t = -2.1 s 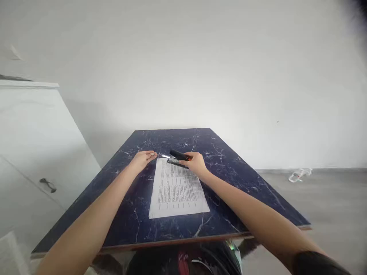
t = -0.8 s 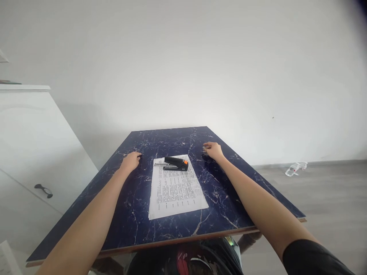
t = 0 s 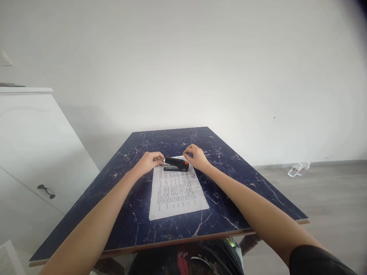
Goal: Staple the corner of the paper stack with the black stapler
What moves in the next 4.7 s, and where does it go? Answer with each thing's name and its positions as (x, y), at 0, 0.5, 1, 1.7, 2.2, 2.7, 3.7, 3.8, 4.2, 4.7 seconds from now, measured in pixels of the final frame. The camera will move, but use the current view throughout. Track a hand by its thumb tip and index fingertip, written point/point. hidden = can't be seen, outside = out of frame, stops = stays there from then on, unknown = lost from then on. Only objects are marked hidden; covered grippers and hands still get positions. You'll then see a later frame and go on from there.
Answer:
left hand: (165, 162)/(164, 161) (165, 169)/(163, 165) (161, 156)/(162, 158) (161, 157)/(164, 159) (162, 162)/(164, 162) (162, 164)/(164, 165) (164, 168)/(165, 162) (164, 168)/(165, 162) (163, 166)/(164, 165) (163, 164)/(164, 161)
right hand: (185, 154)/(183, 156) (178, 159)/(176, 160) (178, 159)/(176, 160) (179, 158)/(176, 160) (179, 159)/(176, 160) (177, 166)/(173, 159) stops

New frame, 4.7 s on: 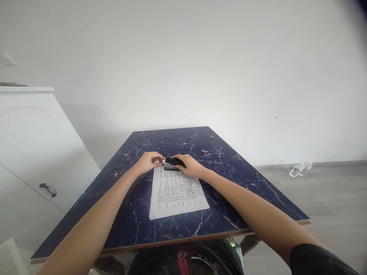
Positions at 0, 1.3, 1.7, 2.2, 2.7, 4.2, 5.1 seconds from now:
left hand: (163, 164)/(164, 161) (162, 166)/(162, 168) (161, 162)/(164, 161) (157, 153)/(153, 150) (164, 165)/(164, 162) (163, 167)/(167, 157) (166, 162)/(165, 155)

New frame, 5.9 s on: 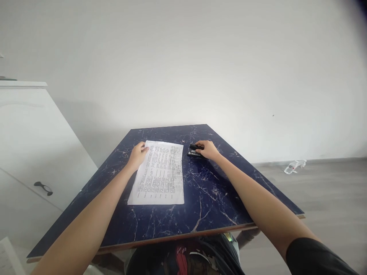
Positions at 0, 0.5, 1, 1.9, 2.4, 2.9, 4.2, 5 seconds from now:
black stapler: (196, 150) (188, 164) (181, 169) (182, 171) (184, 164) (194, 175) (203, 174) (155, 176)
stack of printed paper: (159, 173) (160, 164) (158, 165) (158, 167) (166, 174) (180, 180) (190, 178) (143, 181)
left hand: (151, 148)/(150, 148) (143, 145)/(143, 145) (143, 145)/(143, 145) (144, 149)/(144, 148) (150, 160)/(148, 159) (148, 151)/(144, 151) (140, 147)/(140, 151) (134, 143)/(136, 146)
right hand: (196, 150)/(194, 146) (188, 166)/(183, 162) (175, 167)/(171, 165) (175, 181)/(179, 175) (175, 161)/(180, 160) (185, 173)/(184, 167) (179, 156)/(182, 148) (147, 154)/(144, 151)

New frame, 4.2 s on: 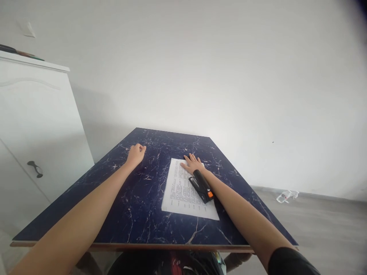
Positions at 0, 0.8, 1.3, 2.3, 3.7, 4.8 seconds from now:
black stapler: (201, 186) (154, 179) (153, 182) (192, 182) (177, 170) (176, 162)
stack of printed paper: (188, 188) (142, 181) (142, 185) (180, 182) stops
left hand: (145, 147)/(144, 151) (141, 142)/(142, 145) (143, 148)/(146, 150) (164, 166)/(167, 163) (165, 175)/(169, 166) (156, 145)/(170, 151)
right hand: (181, 163)/(185, 156) (151, 155)/(148, 151) (144, 168)/(151, 175) (184, 168)/(186, 169) (192, 170)/(202, 172) (182, 165)/(174, 163)

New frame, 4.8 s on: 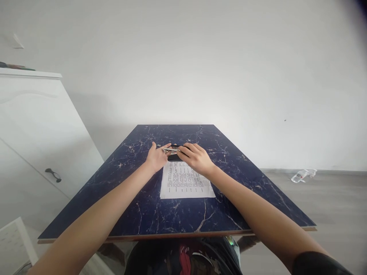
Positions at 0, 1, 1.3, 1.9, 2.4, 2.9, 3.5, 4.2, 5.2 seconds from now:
black stapler: (179, 154) (183, 163) stops
left hand: (156, 139)/(172, 144) (182, 154)/(180, 147) (177, 146)/(177, 144) (161, 153)/(161, 150) (159, 152)/(164, 150) (163, 152)/(165, 153) (171, 161)/(171, 158) (171, 163)/(172, 160) (168, 163)/(171, 156)
right hand: (184, 156)/(175, 155) (179, 158)/(175, 150) (184, 152)/(182, 150) (214, 147)/(213, 140) (210, 149)/(206, 148) (199, 149)/(195, 150) (194, 156)/(192, 156) (194, 156)/(191, 157) (180, 164)/(181, 162)

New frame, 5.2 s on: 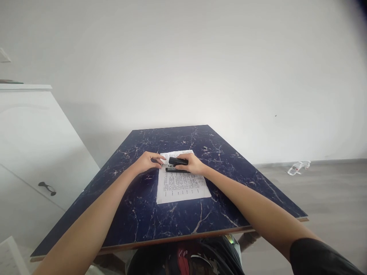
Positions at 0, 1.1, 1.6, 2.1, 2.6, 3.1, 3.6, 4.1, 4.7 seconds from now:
black stapler: (179, 164) (178, 172) (180, 172) (200, 152) (195, 165) stops
stack of printed paper: (182, 176) (188, 179) (191, 180) (163, 160) (160, 156) (160, 153) (163, 169) (159, 171) (162, 169)
left hand: (163, 167)/(166, 160) (166, 158)/(166, 159) (168, 164)/(163, 162) (146, 145)/(147, 144) (143, 140)/(142, 138) (141, 138)/(141, 137) (146, 150)/(144, 149) (147, 157)/(142, 157) (157, 162)/(163, 158)
right hand: (175, 167)/(176, 165) (181, 177)/(181, 173) (177, 178)/(183, 174) (196, 155)/(195, 152) (198, 171)/(195, 167) stops

